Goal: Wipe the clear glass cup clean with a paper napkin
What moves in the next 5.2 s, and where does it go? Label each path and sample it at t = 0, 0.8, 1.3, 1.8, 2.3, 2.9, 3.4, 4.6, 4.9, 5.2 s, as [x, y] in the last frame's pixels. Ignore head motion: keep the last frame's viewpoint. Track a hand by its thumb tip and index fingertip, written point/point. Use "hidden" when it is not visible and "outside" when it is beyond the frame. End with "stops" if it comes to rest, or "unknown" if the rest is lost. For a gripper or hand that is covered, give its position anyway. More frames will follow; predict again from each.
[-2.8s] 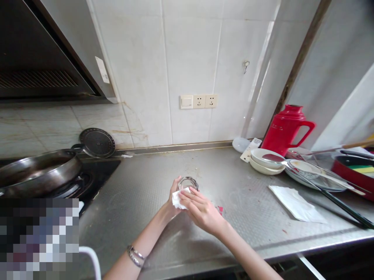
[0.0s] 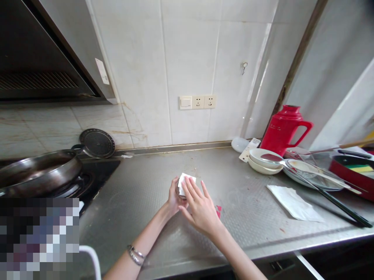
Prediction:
clear glass cup: [183, 192] [186, 185] [181, 191] [184, 188] [188, 188] [189, 191] [185, 184] [187, 187] [185, 184] [184, 181]
small white paper napkin: [186, 184] [179, 191] [184, 186] [193, 187] [194, 179] [187, 186] [182, 203] [197, 176] [192, 173] [188, 174]
left hand: [179, 177]/[189, 183] [177, 177]/[186, 190] [178, 176]/[190, 185] [177, 175]/[194, 187] [182, 177]/[195, 189] [185, 178]/[194, 191] [177, 174]/[189, 183] [184, 176]/[192, 189] [184, 176]/[189, 181] [187, 181]/[186, 176]
right hand: [181, 206]/[181, 183] [176, 213]/[175, 189] [181, 204]/[180, 185] [199, 197]/[190, 185] [197, 186]/[190, 176] [195, 196]/[184, 188] [191, 208]/[181, 205] [202, 180]/[195, 178] [193, 171]/[190, 174] [189, 174]/[183, 177]

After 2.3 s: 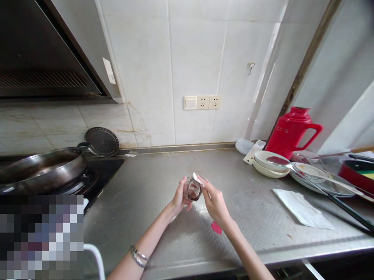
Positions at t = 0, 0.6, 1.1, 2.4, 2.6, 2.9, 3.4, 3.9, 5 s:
clear glass cup: [192, 189] [193, 192] [189, 185] [191, 188] [189, 184] [188, 182] stops
small white paper napkin: [198, 180] [191, 187] [186, 204] [201, 177] [196, 174] [192, 174] [195, 170] [196, 171] [196, 173]
left hand: [186, 177]/[199, 190] [189, 178]/[198, 192] [181, 174]/[193, 183] [188, 176]/[196, 190] [188, 176]/[193, 182] [191, 181]/[190, 177] [198, 190]/[182, 168] [197, 194]/[186, 168] [198, 190]/[186, 173]
right hand: [202, 187]/[195, 177] [200, 197]/[188, 189] [196, 209]/[185, 205] [207, 181]/[200, 179] [198, 172]/[194, 175] [193, 175]/[187, 178] [198, 174]/[189, 173] [200, 165]/[194, 171] [200, 171]/[192, 168]

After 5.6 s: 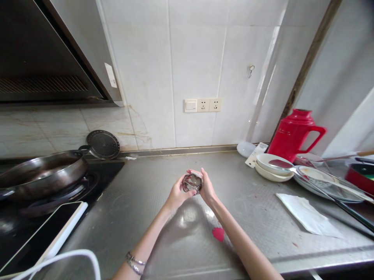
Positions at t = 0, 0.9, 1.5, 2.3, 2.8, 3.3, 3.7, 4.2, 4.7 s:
clear glass cup: [192, 184] [190, 179] [185, 181] [187, 182] [191, 180] [189, 180] [193, 180] [186, 184] [193, 182]
left hand: [196, 191]/[191, 175] [191, 186]/[184, 172] [192, 189]/[178, 174] [194, 191]/[181, 175] [190, 188]/[186, 173] [193, 188]/[182, 171] [193, 191]/[187, 174] [194, 192]/[182, 177] [193, 192]/[187, 174]
right hand: [201, 168]/[190, 172] [199, 165]/[190, 169] [193, 175]/[190, 171] [195, 171]/[189, 173] [200, 166]/[193, 174] [197, 173]/[192, 173] [201, 167]/[192, 171] [195, 173]/[186, 173] [203, 167]/[192, 170]

